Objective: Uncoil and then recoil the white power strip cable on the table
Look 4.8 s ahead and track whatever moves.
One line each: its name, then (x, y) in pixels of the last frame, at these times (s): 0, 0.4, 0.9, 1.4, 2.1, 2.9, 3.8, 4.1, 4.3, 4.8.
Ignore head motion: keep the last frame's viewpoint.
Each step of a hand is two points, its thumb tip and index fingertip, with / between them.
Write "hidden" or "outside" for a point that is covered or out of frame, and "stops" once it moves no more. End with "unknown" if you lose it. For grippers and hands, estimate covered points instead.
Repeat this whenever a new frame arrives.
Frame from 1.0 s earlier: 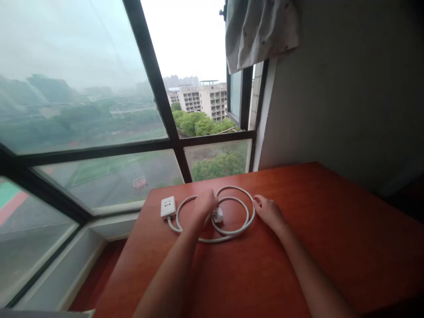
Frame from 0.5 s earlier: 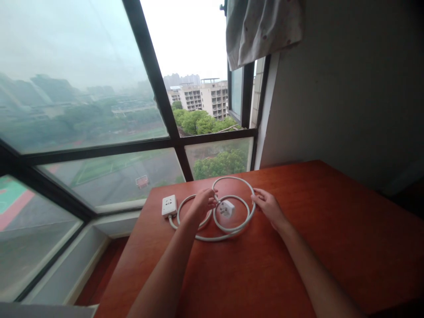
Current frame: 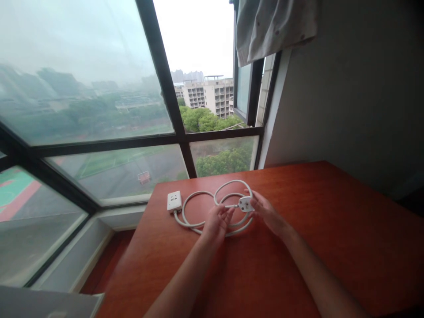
white power strip with cable and plug: (213, 207) (214, 206) (215, 209) (216, 209) (216, 209) (216, 201) (222, 207) (219, 210) (218, 209) (214, 207)
left hand: (225, 206)/(223, 206) (227, 205)/(226, 208) (245, 230)/(245, 226) (246, 224)/(245, 228) (242, 219)/(240, 224) (182, 187)/(187, 185) (216, 197)/(223, 202) (239, 209)/(246, 214) (239, 209)/(244, 211) (213, 193)/(219, 197)
right hand: (250, 199)/(244, 191) (255, 196)/(246, 190) (253, 199)/(243, 193) (255, 196)/(248, 193) (255, 193)/(252, 191) (263, 187)/(263, 184) (260, 189)/(253, 182) (246, 198)/(242, 184) (240, 201)/(240, 186) (235, 202)/(232, 191)

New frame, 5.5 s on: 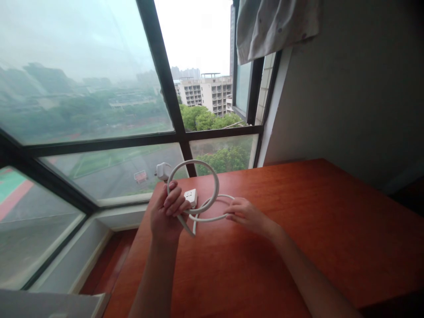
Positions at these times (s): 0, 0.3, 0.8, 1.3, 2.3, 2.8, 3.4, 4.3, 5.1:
white power strip with cable and plug: (197, 200) (210, 196) (222, 197) (226, 197) (234, 198) (237, 198) (240, 198) (240, 199) (215, 198)
left hand: (169, 185)/(169, 189) (167, 186)/(167, 189) (172, 186)/(173, 189) (178, 186)/(180, 189) (193, 188)/(197, 193) (198, 190)/(202, 195) (197, 189)/(200, 193) (200, 188)/(203, 194) (202, 187)/(201, 191)
right hand: (227, 217)/(225, 218) (262, 183)/(256, 185) (279, 192)/(280, 184) (285, 195)/(284, 189) (285, 189)/(291, 193) (285, 201)/(283, 194) (287, 194)/(276, 186) (265, 164)/(269, 171) (200, 231)/(192, 218)

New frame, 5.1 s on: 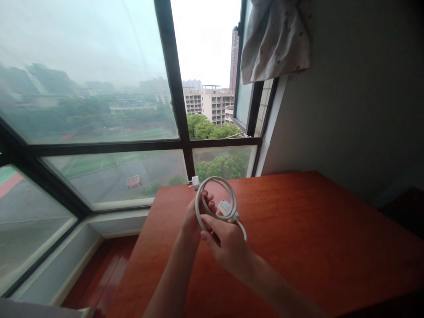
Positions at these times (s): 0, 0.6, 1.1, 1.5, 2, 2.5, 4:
white power strip with cable and plug: (219, 203) (222, 214) (222, 218) (223, 220) (221, 215) (224, 210) (226, 220)
left hand: (206, 192)/(205, 196) (206, 195)/(209, 199) (205, 194)/(209, 202) (213, 200)/(211, 207) (206, 195)/(203, 206) (207, 195)/(204, 207) (217, 209)/(217, 211)
right hand: (205, 234)/(197, 221) (240, 207)/(243, 202) (236, 198)/(232, 205) (237, 201)/(233, 205) (240, 201)/(239, 205) (247, 202)/(246, 206) (238, 213)/(231, 206)

